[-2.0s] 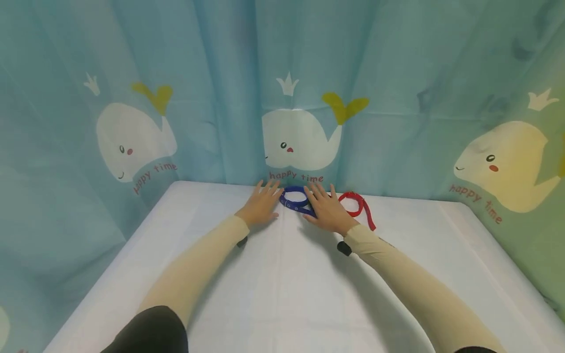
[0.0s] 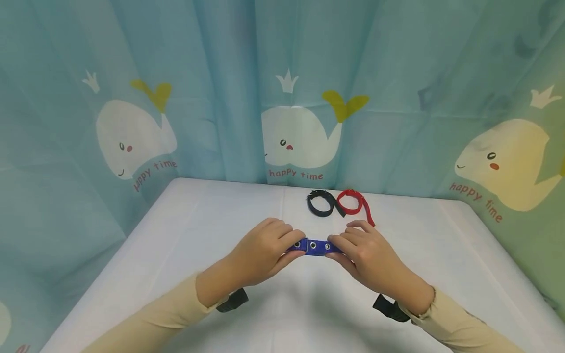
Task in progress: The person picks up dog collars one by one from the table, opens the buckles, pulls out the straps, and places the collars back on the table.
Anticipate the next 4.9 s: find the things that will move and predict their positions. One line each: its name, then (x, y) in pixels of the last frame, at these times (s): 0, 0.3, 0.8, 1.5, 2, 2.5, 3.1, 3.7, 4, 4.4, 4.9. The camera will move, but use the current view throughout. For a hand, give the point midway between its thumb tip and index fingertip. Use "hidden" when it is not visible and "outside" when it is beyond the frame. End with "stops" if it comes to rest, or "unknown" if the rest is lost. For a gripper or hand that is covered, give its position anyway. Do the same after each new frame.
left hand: (304, 248) (311, 249) (313, 244) (312, 245) (313, 246) (310, 249) (317, 252) (317, 247) (316, 243) (313, 238) (295, 234)
right hand: (328, 249) (328, 252) (322, 242) (322, 246) (321, 246) (326, 246) (323, 247) (321, 248) (323, 261) (323, 257) (346, 237)

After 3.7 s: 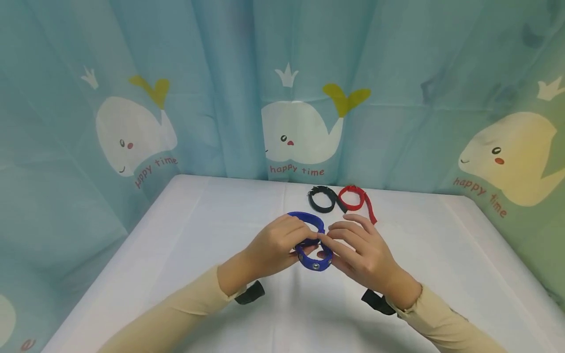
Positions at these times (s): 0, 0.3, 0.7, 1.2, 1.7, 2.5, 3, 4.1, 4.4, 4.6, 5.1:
left hand: (317, 244) (316, 240) (313, 235) (295, 231) (302, 237) (310, 240) (314, 240) stops
right hand: (321, 245) (322, 258) (323, 254) (346, 234) (321, 242) (318, 241) (321, 241) (324, 240) (321, 241) stops

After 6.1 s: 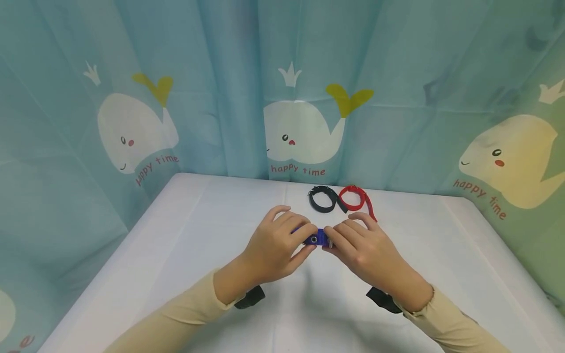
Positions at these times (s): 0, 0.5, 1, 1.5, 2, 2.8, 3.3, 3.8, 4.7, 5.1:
left hand: (317, 240) (319, 241) (317, 239) (315, 240) (314, 238) (311, 235) (316, 238) (309, 233) (314, 237) (299, 235)

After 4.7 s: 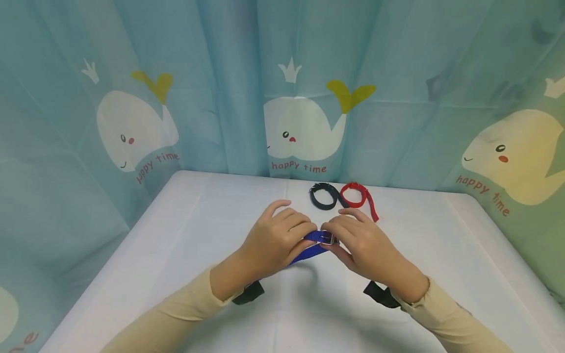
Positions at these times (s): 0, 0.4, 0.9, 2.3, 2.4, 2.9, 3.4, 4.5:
blue dog collar: (318, 241) (323, 238) (327, 234) (314, 247) (315, 246) (313, 247) (319, 247) (319, 247)
left hand: (314, 235) (300, 233) (265, 231) (246, 239) (250, 241) (255, 247) (304, 200) (314, 208)
right hand: (322, 238) (327, 239) (357, 244) (372, 257) (372, 257) (370, 254) (341, 206) (336, 215)

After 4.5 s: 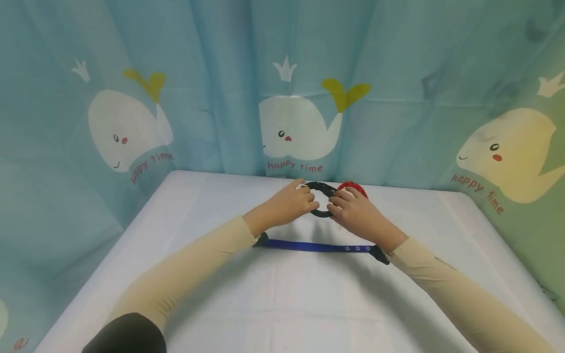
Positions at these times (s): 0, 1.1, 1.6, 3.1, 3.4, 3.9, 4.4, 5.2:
black dog collar: (320, 198) (315, 204) (312, 206) (315, 214) (314, 214) (314, 217) (313, 214) (309, 213)
left hand: (310, 207) (303, 217) (301, 219) (305, 220) (302, 214) (312, 219) (308, 215) (303, 216)
right hand: (332, 214) (327, 219) (325, 221) (324, 220) (327, 217) (321, 218) (319, 215) (314, 216)

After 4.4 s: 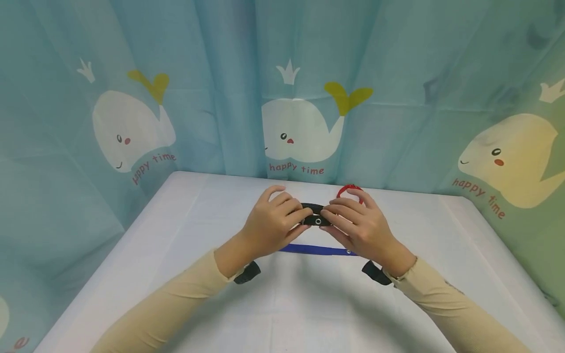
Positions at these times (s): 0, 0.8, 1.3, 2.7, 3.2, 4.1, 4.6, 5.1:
black dog collar: (315, 217) (311, 216) (310, 214) (309, 227) stops
left hand: (310, 218) (305, 218) (301, 216) (306, 223) (298, 218) (312, 224) (303, 219) (307, 222)

